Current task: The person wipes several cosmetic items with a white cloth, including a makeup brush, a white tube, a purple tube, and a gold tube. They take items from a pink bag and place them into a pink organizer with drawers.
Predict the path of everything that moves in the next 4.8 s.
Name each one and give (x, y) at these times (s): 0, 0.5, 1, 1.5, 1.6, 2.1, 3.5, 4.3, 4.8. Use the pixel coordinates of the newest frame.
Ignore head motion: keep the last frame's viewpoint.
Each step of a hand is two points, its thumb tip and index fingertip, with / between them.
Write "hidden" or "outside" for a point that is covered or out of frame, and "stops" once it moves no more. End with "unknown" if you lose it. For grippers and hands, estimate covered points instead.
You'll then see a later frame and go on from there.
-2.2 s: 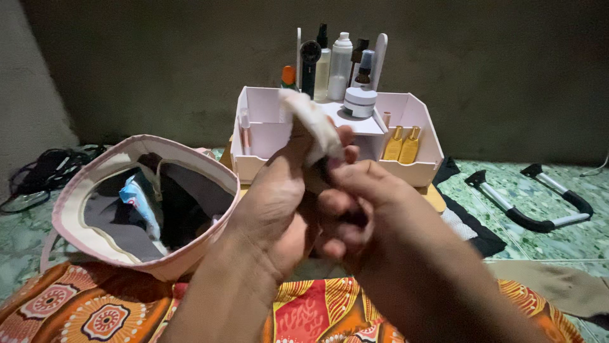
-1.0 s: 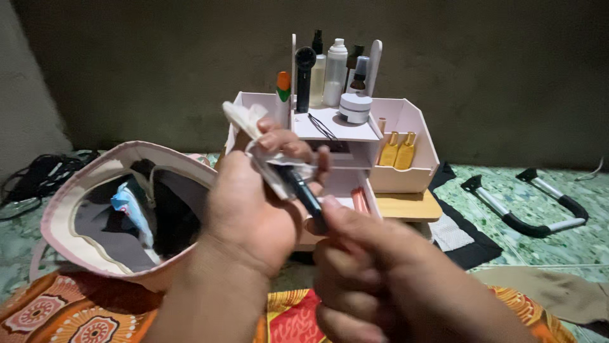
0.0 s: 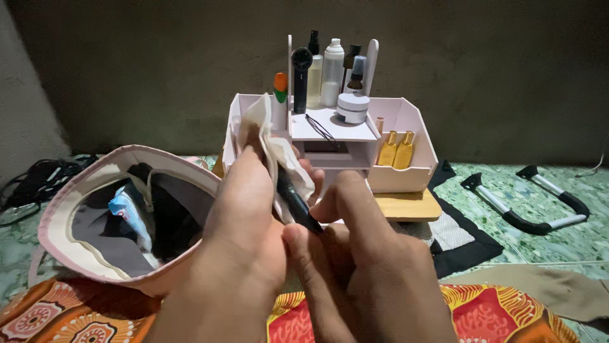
white cloth wipe: (281, 157) (312, 148) (467, 204) (458, 197) (423, 186) (362, 188) (279, 188) (298, 206) (300, 194)
black-handled makeup brush: (297, 205) (312, 203) (444, 246) (503, 159) (562, 133) (451, 92) (322, 256) (319, 256) (328, 249)
left hand: (263, 141)/(291, 150) (316, 128)/(353, 152) (438, 193)/(457, 255) (438, 178)/(456, 237) (401, 176)/(426, 214) (332, 156)/(345, 158) (265, 155)/(286, 170) (283, 176)/(305, 192) (286, 168)/(313, 186)
right hand: (306, 228)/(330, 223) (358, 178)/(347, 195) (432, 155)/(414, 161) (502, 117)/(505, 134) (522, 111)/(518, 130) (510, 103)/(495, 108) (361, 283)/outside (324, 287)/(349, 286) (359, 258)/(334, 295)

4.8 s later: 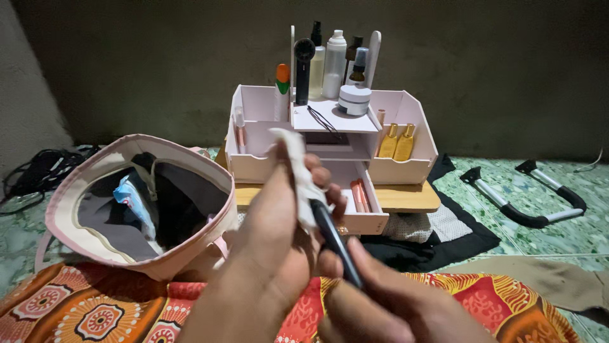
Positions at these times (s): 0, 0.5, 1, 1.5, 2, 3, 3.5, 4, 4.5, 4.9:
white cloth wipe: (301, 181) (380, 218) (424, 230) (437, 236) (400, 239) (352, 227) (345, 232) (339, 235) (344, 251) (318, 230)
black-handled makeup brush: (328, 233) (363, 231) (412, 186) (437, 185) (381, 186) (345, 177) (335, 174) (340, 183) (340, 190) (341, 181)
left hand: (287, 155)/(313, 173) (390, 199)/(391, 223) (421, 189)/(423, 258) (438, 195)/(434, 260) (398, 198)/(412, 222) (347, 196)/(356, 222) (343, 201)/(353, 222) (332, 204)/(342, 227) (336, 228)/(324, 230) (306, 187)/(299, 208)
right hand: (358, 241)/(334, 275) (414, 154)/(382, 188) (433, 148)/(414, 166) (474, 129)/(451, 146) (404, 177)/(397, 180) (348, 176)/(359, 177) (340, 181)/(351, 175) (352, 188)/(359, 184) (350, 184)/(361, 187) (326, 207)/(327, 233)

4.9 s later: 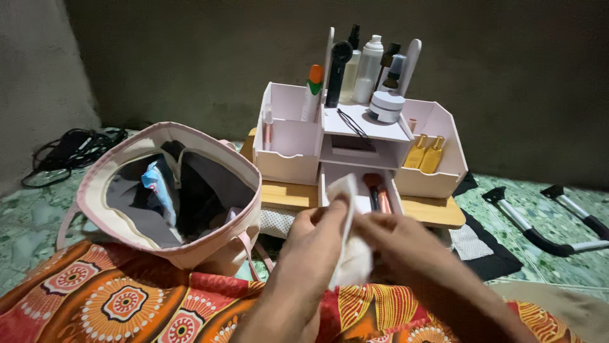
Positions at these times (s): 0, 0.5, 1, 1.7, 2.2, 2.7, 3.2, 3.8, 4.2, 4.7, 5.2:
white cloth wipe: (350, 238) (376, 212) (409, 216) (462, 242) (438, 140) (313, 171) (327, 140) (341, 146) (399, 180) (350, 154) (391, 174)
small white round item with tab: hidden hidden hidden (213, 195) (288, 169) hidden hidden hidden (303, 178) (310, 177) (342, 163)
left hand: (347, 194)/(332, 214) (329, 211)/(339, 226) (206, 215)/(205, 218) (210, 189)/(211, 202) (276, 151)/(305, 152) (289, 141)/(312, 143) (306, 158)/(336, 159) (305, 125)/(347, 131) (277, 125)/(293, 125) (296, 153)/(329, 148) (316, 138)/(340, 179)
right hand: (360, 215)/(356, 241) (400, 197)/(386, 209) (437, 204)/(434, 207) (495, 227)/(468, 229) (448, 122)/(434, 129) (302, 223)/(304, 165) (334, 179)/(324, 177) (341, 174)/(327, 147) (440, 157)/(415, 157) (333, 178)/(317, 188) (353, 180)/(351, 176)

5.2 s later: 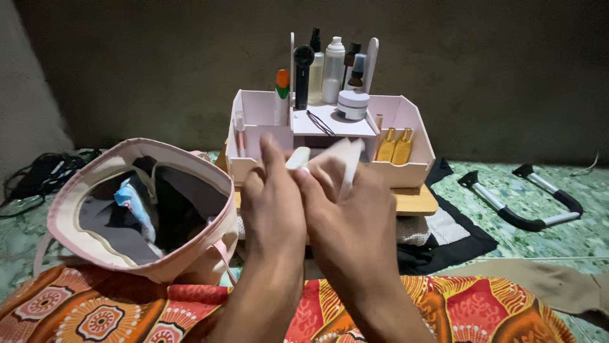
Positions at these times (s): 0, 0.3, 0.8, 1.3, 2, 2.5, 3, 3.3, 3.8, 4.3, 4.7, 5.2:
white cloth wipe: (338, 167) (314, 164) (321, 125) (304, 134) (308, 155) (315, 185) (323, 175) (347, 150) (270, 184) (338, 204) (348, 169) (387, 167)
small white round item with tab: (298, 160) hidden hidden hidden hidden (283, 175) (283, 188) (275, 194) (271, 188) (267, 181) (333, 200) (355, 197)
left hand: (268, 138)/(300, 176) (278, 138)/(300, 144) (277, 131)/(315, 126) (264, 126)/(299, 150) (271, 142)/(289, 137) (249, 147)/(284, 163) (273, 161)/(293, 164) (265, 171)/(272, 166) (260, 165)/(277, 159) (251, 151)/(256, 140) (324, 163)/(310, 151) (361, 197)/(353, 187)
right hand: (301, 175)/(303, 172) (306, 199)/(293, 177) (295, 127)/(258, 152) (281, 161)/(261, 149) (282, 175)/(272, 209) (283, 187)/(273, 197) (291, 175)/(295, 184) (347, 150)/(322, 135) (280, 232)/(266, 198) (348, 176)/(332, 190) (341, 178)/(330, 181) (377, 161)/(368, 163)

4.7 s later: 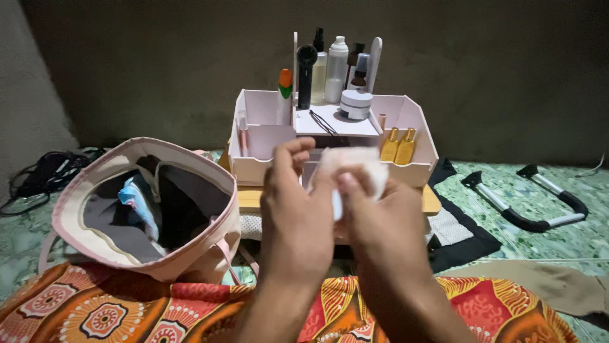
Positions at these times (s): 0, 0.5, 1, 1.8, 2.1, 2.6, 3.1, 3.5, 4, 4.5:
white cloth wipe: (350, 171) (390, 170) (375, 148) (353, 148) (342, 164) (362, 151) (462, 197) (479, 218) (474, 238) (454, 253)
small white round item with tab: (336, 203) (357, 200) (336, 188) hidden hidden (363, 200) (330, 161) (336, 182) hidden hidden
left hand: (326, 166)/(312, 153) (363, 200)/(356, 190) (332, 181)/(335, 193) (331, 181)/(343, 171) (312, 185)/(321, 177) (351, 179)/(362, 182) (330, 156)/(332, 149) (337, 180)/(333, 174) (333, 173)/(324, 175) (331, 163)/(321, 172)
right hand: (344, 181)/(333, 183) (380, 164)/(371, 166) (375, 166)/(361, 154) (352, 172)/(323, 190) (351, 181)/(325, 186) (382, 172)/(354, 197) (506, 186)/(472, 194) (528, 201)/(492, 211) (527, 219)/(487, 228) (497, 231)/(465, 239)

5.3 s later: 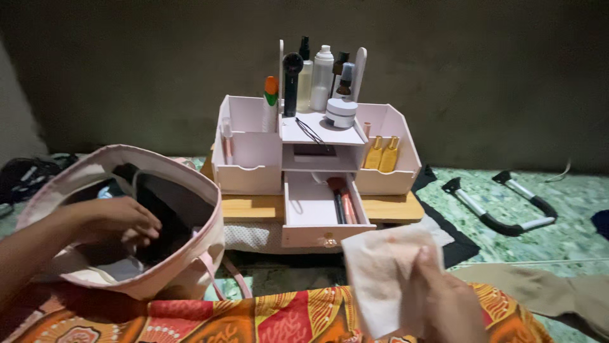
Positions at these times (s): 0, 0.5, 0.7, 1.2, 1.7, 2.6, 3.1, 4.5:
white cloth wipe: (388, 276) (376, 285) (366, 285) (368, 291) (360, 292) (351, 268) (252, 196) (259, 149)
small tube with purple cap: hidden hidden hidden hidden (136, 213) (181, 199) (248, 155) hidden
left hand: (148, 224)/(156, 226) (152, 250)/(149, 249) (154, 249)/(150, 249) (167, 243)/(164, 245) (134, 216)/(137, 226) (181, 158)/(221, 167) (207, 160)/(285, 117) (277, 154)/(256, 125)
right hand: (425, 254)/(417, 281) (411, 265)/(403, 288) (401, 264)/(393, 286) (406, 274)/(387, 290) (399, 280)/(381, 293) (398, 242)/(368, 243) (265, 193)/(256, 163) (307, 167)/(267, 162)

